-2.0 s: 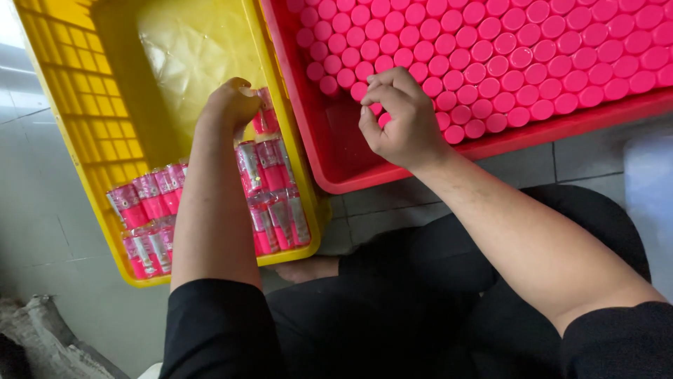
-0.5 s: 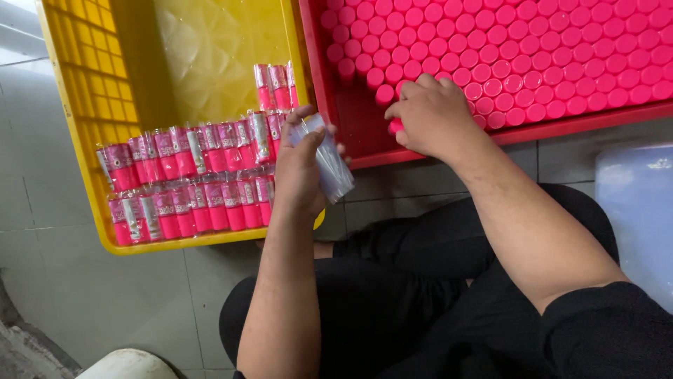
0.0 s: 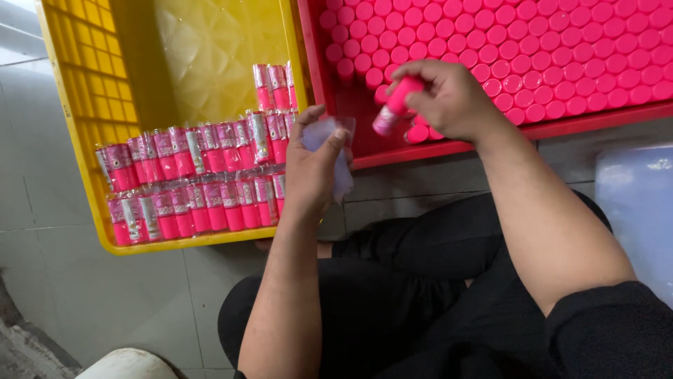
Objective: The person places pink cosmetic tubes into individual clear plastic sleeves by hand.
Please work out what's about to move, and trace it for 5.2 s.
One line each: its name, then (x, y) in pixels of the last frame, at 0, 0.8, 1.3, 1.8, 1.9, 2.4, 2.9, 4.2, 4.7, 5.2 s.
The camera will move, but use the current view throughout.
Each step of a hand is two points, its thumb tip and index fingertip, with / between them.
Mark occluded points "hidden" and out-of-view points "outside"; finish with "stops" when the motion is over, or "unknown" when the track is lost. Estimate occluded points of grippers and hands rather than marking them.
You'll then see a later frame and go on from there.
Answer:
stack of clear plastic sleeves: (330, 156) (331, 147) (323, 143) (324, 148) (322, 148) (323, 149) (319, 149) (344, 162) (342, 165) hidden
pink cosmetic tube: (397, 104) (412, 106) (409, 119) (423, 119) (424, 120) (447, 66) (436, 73) (379, 114) (343, 127) (235, 86)
clear plastic sleeve: (343, 135) (369, 127) (357, 131) (365, 123) (364, 124) (369, 124) (361, 120) (346, 119) (337, 124) (235, 84)
left hand: (338, 133)/(319, 108) (363, 147)/(343, 128) (354, 146)/(327, 121) (362, 144)/(338, 124) (360, 144)/(340, 129) (360, 148)/(341, 130) (353, 145)/(332, 124) (324, 142)/(329, 110) (365, 139)/(357, 144) (247, 111)/(227, 114)
right hand: (411, 105)/(392, 81) (382, 110)/(385, 97) (382, 126)/(379, 120) (396, 129)/(395, 122) (395, 129)/(391, 122) (463, 59)/(472, 17) (456, 57)/(459, 28) (385, 110)/(396, 99) (356, 170)/(354, 108) (360, 139)/(354, 112)

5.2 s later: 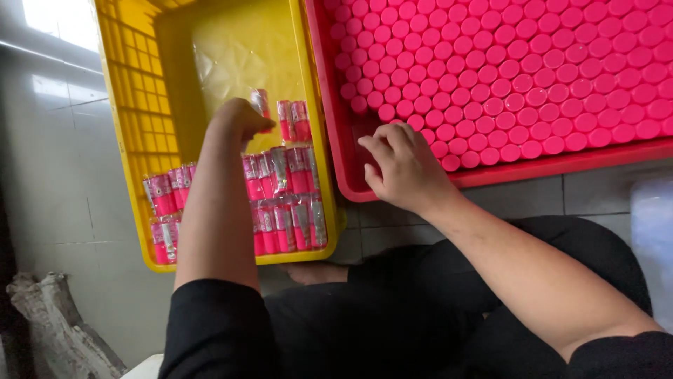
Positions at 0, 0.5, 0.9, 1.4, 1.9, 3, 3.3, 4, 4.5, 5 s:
stack of clear plastic sleeves: hidden hidden hidden hidden (330, 175) (362, 179) (353, 178) (345, 161) (352, 165) (354, 169)
pink cosmetic tube: (260, 108) (274, 122) (276, 128) (274, 123) (271, 119) stops
clear plastic sleeve: (260, 106) (274, 120) (276, 126) (274, 121) (271, 117) stops
clear plastic sleeve: hidden hidden hidden hidden hidden (384, 166) (381, 154) (371, 151) (375, 155) (376, 161)
left hand: (268, 132)/(250, 134) (273, 130)/(272, 104) (277, 132)/(280, 92) (275, 126)/(278, 105) (317, 140)/(309, 119) (351, 160)/(352, 131) (340, 159)/(337, 129) (379, 168)/(364, 141) (373, 173)/(364, 141) (371, 182)/(365, 144)
right hand: (368, 164)/(361, 139) (369, 159)/(367, 139) (369, 159)/(366, 141) (369, 159)/(368, 142) (365, 146)/(369, 132) (384, 145)/(383, 141) (390, 134)/(389, 127) (383, 137)/(389, 134) (395, 142)/(392, 141) (393, 165)/(393, 159)

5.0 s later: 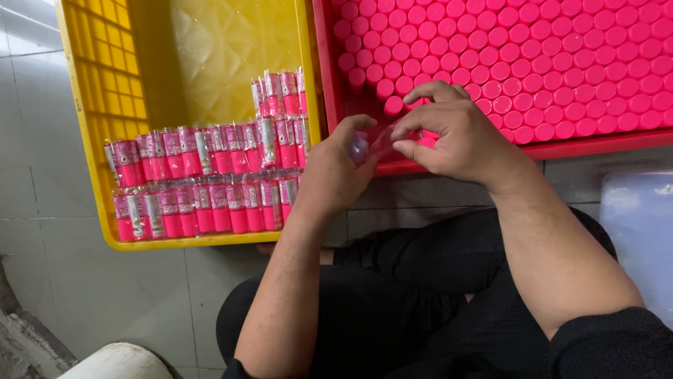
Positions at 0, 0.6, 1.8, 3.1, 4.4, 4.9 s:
stack of clear plastic sleeves: (359, 148) (347, 141) (347, 141) (248, 79) hidden hidden
pink cosmetic tube: hidden hidden (379, 117) (266, 91) (281, 101) hidden
clear plastic sleeve: (383, 141) (378, 124) (364, 130) (265, 89) (281, 99) hidden
left hand: (376, 163)/(372, 122) (367, 154)/(355, 113) (380, 146)/(356, 114) (283, 86)/(270, 77) (279, 98)/(287, 67) (299, 91)/(301, 65)
right hand: (400, 145)/(402, 139) (394, 126)/(387, 97) (380, 122)/(381, 89) (344, 177)/(342, 146) (348, 167)/(351, 158) (351, 166)/(353, 156)

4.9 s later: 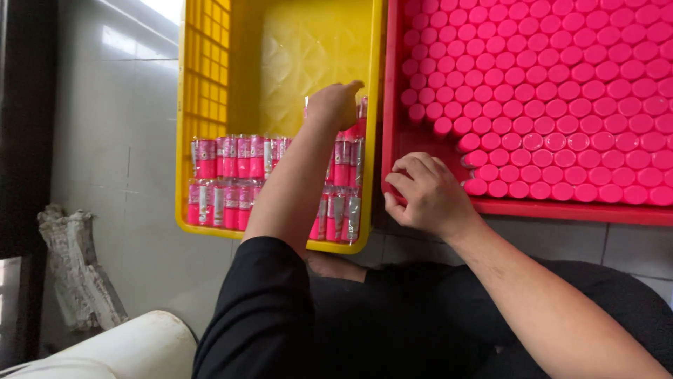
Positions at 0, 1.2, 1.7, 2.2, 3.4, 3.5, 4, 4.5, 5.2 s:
stack of clear plastic sleeves: hidden (398, 196) (387, 187) (385, 177) (387, 174) (380, 168) (376, 167) (376, 171) (378, 174)
pink cosmetic tube: hidden hidden hidden hidden hidden hidden (434, 127) (474, 115) (443, 132)
left hand: (352, 110)/(359, 88) (401, 161)/(401, 149) (399, 166)/(403, 154) (407, 176)/(407, 174) (408, 189)/(404, 159) (399, 184)/(396, 158) (406, 182)/(395, 153) (400, 180)/(391, 154) (407, 178)/(395, 147)
right hand: (386, 187)/(389, 178) (410, 176)/(404, 146) (420, 157)/(413, 151) (418, 156)/(419, 159) (445, 163)/(433, 166) (470, 131)/(464, 122) (441, 138)/(433, 118) (510, 120)/(511, 93) (464, 127)/(474, 101)

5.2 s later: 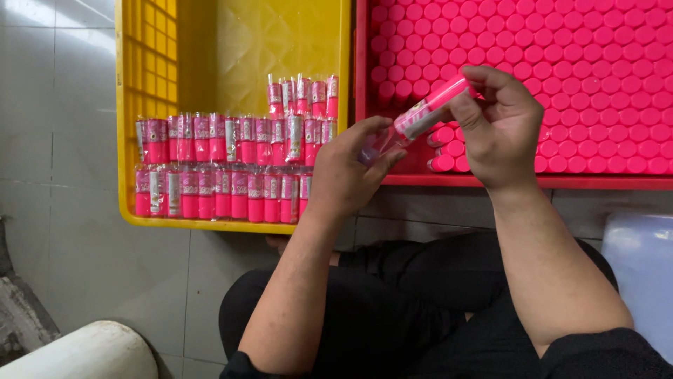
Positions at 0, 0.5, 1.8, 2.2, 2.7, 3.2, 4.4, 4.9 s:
stack of clear plastic sleeves: (368, 153) (368, 154) (354, 150) (359, 148) (374, 153) (361, 173) hidden (232, 72)
pink cosmetic tube: (433, 107) (448, 90) (446, 104) (417, 118) (395, 126) (393, 113) (261, 105) (263, 89)
clear plastic sleeve: (388, 140) (403, 132) (387, 133) (385, 136) (385, 138) (384, 113) (261, 102) (263, 87)
left hand: (398, 156)/(386, 123) (395, 157)/(392, 123) (390, 144)/(369, 108) (402, 155)/(372, 110) (394, 155)/(378, 114) (364, 125)/(359, 109) (270, 110)/(250, 83) (251, 57)/(227, 18)
right hand: (455, 101)/(463, 74) (481, 84)/(486, 65) (475, 99)/(496, 78) (436, 123)/(454, 97) (398, 141)/(415, 104) (417, 124)/(428, 105) (366, 160)/(368, 158) (369, 159)/(371, 157)

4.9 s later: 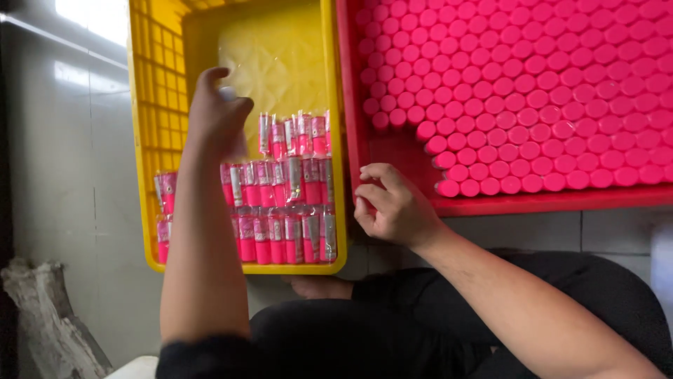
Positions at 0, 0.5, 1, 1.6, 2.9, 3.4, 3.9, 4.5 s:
stack of clear plastic sleeves: (232, 121) (366, 207) (362, 189) (357, 182) (370, 187) (370, 187) (322, 178) (324, 177)
clear plastic sleeve: hidden hidden (391, 165) (385, 169) (390, 179) (390, 180) (347, 157) (347, 155)
left hand: (248, 106)/(225, 74) (356, 175)/(360, 148) (390, 183)/(377, 155) (389, 187)/(384, 179) (387, 197)/(388, 179) (390, 197)/(386, 180) (348, 179)/(341, 173) (347, 179)/(340, 173)
right hand: (357, 195)/(360, 192) (367, 200)/(367, 150) (403, 149)/(393, 142) (392, 165)/(395, 154) (392, 175)/(398, 171) (403, 188)/(406, 187) (382, 110)/(380, 103) (386, 116)/(385, 106)

